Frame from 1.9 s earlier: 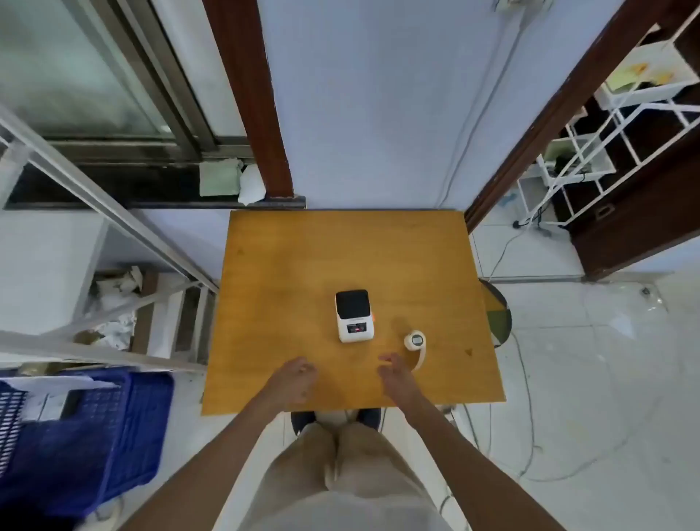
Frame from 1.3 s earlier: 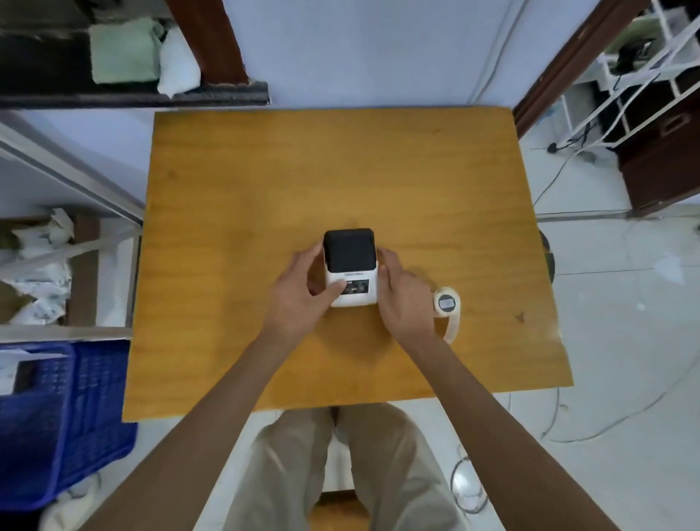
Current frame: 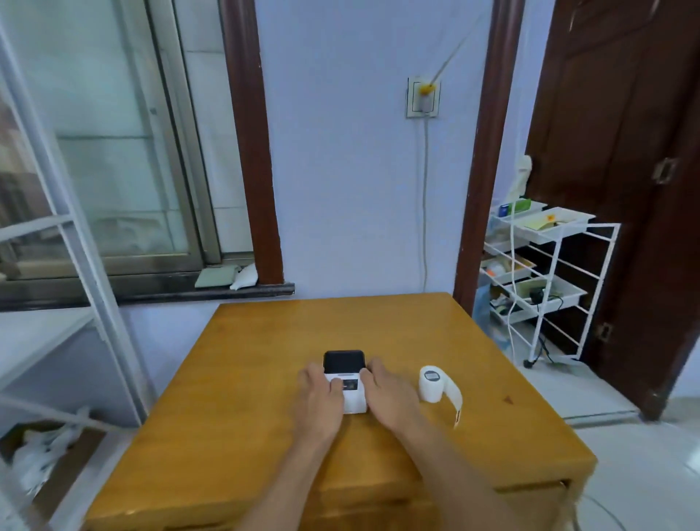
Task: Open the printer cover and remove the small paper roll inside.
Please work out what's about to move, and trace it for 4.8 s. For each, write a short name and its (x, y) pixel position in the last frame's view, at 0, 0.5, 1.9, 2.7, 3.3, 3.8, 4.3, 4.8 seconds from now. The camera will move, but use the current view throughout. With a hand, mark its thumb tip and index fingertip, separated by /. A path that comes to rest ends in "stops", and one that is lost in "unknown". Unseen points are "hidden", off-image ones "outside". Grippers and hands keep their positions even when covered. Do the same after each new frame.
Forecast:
white label printer with black cover: (346, 380) (346, 380) (345, 365) (346, 366) (345, 373) (347, 377) (352, 378) (354, 368)
small thin white paper roll: hidden hidden (343, 365) (343, 365) (343, 365) (341, 366) (347, 363) (377, 344)
left hand: (329, 381)/(326, 381) (329, 377)/(325, 380) (329, 377)/(326, 383) (328, 379)/(324, 384) (327, 379)/(324, 380) (329, 380)/(323, 379) (334, 381)/(335, 371) (338, 377)/(342, 367)
right hand: (366, 369)/(369, 380) (369, 375)/(362, 371) (353, 314)/(351, 341) (417, 340)/(417, 339) (347, 361)/(344, 356) (350, 361)/(350, 358) (348, 360)/(349, 355) (382, 346)/(382, 339)

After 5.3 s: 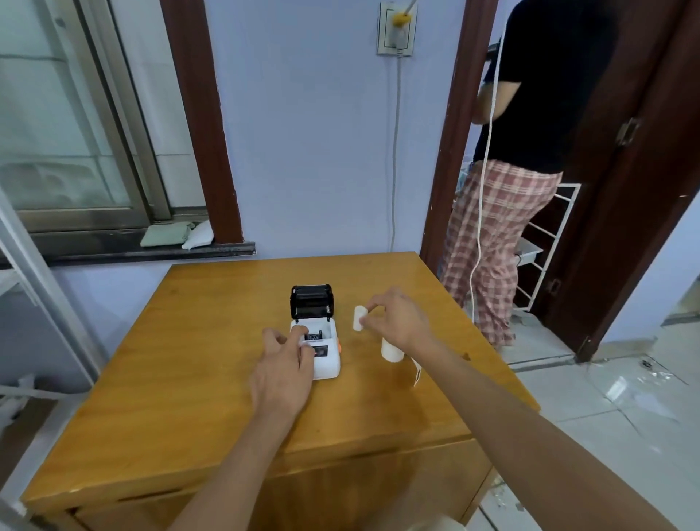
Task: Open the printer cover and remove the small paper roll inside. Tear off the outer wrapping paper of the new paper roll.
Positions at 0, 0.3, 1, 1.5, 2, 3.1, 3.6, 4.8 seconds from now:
white label printer with black cover: (315, 332) (310, 335) (312, 334) (311, 333) (300, 339) stops
large white label roll with loose end: (393, 350) (393, 350) (393, 350) (392, 350) (329, 391) (284, 410) (275, 419) (254, 412)
left hand: (299, 342)/(301, 336) (301, 345)/(298, 340) (295, 342)/(300, 330) (299, 342)/(295, 325) (320, 358)/(309, 360) (308, 379)/(304, 383) (293, 384)/(303, 390) (277, 369)/(280, 368)
right hand: (362, 318)/(365, 314) (361, 330)/(364, 326) (379, 304)/(381, 321) (381, 357)/(395, 346) (333, 376)/(340, 354) (353, 391)/(357, 401) (366, 387)/(371, 402) (314, 437)/(291, 413)

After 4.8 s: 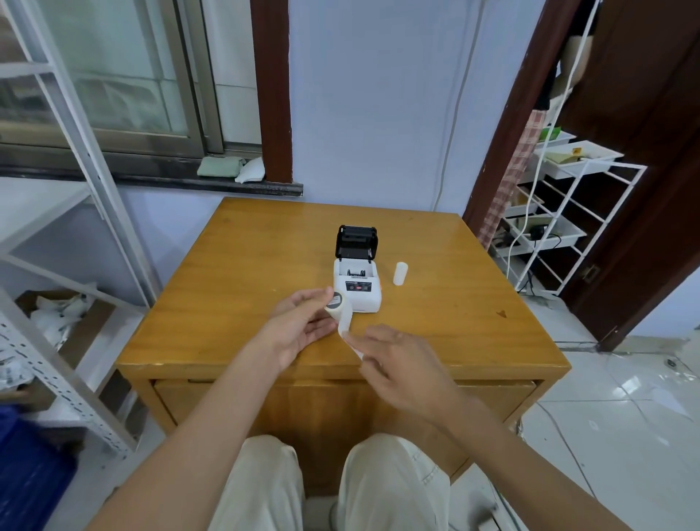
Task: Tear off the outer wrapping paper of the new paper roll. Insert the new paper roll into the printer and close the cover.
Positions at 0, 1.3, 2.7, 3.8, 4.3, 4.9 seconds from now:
large white label roll with loose end: (337, 305) (325, 322) (355, 268) (358, 259) (371, 254) (357, 245)
left hand: (335, 291)/(333, 294) (331, 297)/(347, 299) (348, 252)/(359, 264) (348, 243)/(356, 252) (333, 279)/(346, 266) (355, 275)/(346, 274)
right hand: (365, 352)/(342, 332) (334, 316)/(324, 303) (349, 299)/(362, 242) (353, 263)/(353, 247) (371, 256)/(371, 257) (358, 250)/(361, 253)

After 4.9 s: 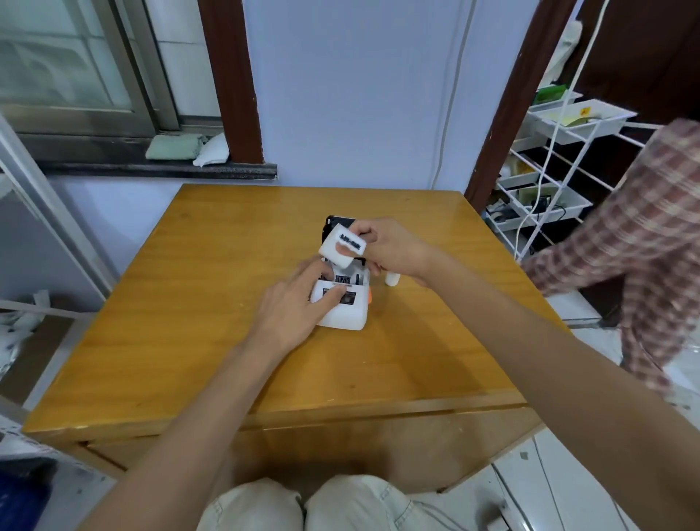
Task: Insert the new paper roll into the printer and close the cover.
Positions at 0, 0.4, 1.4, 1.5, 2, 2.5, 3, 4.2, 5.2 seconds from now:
white label printer with black cover: (345, 282) (340, 282) (337, 278) (337, 278) (333, 274) (340, 279) (339, 289) stops
large white label roll with loose end: (341, 246) (341, 271) (331, 268) (333, 270) (333, 276) (339, 280) (339, 280) hidden hidden
left hand: (341, 284)/(330, 281) (340, 291)/(325, 278) (352, 310)/(315, 266) (351, 309)/(313, 272) (354, 319)/(320, 276) (337, 309)/(328, 293) (335, 307)/(329, 292) (336, 298)/(308, 258) (341, 304)/(318, 264)
right hand: (344, 251)/(348, 254) (349, 269)/(339, 269) (347, 269)/(340, 267) (360, 272)/(345, 266) (354, 302)/(334, 286) (386, 290)/(361, 276) (359, 237)/(355, 255) (340, 273)/(328, 257) (341, 275)/(326, 260)

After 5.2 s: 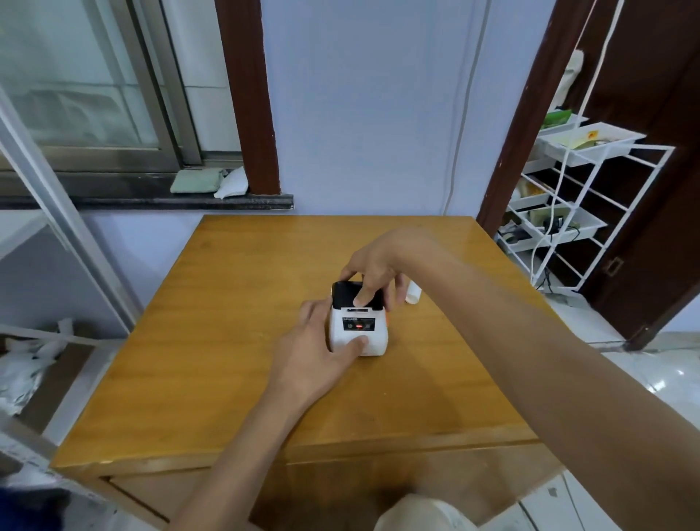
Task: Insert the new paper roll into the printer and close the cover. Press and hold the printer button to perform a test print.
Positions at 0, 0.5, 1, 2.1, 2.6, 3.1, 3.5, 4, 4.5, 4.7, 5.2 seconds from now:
left hand: (360, 333)/(336, 293) (347, 323)/(326, 290) (344, 322)/(334, 298) (344, 321)/(337, 305) (350, 323)/(334, 303) (355, 327)/(346, 302) (355, 330)/(350, 308) (347, 327)/(343, 309) stops
right hand: (358, 304)/(343, 288) (362, 298)/(361, 281) (383, 323)/(371, 296) (371, 320)/(366, 291) (374, 321)/(371, 293) (373, 321)/(376, 294) (374, 327)/(373, 298) stops

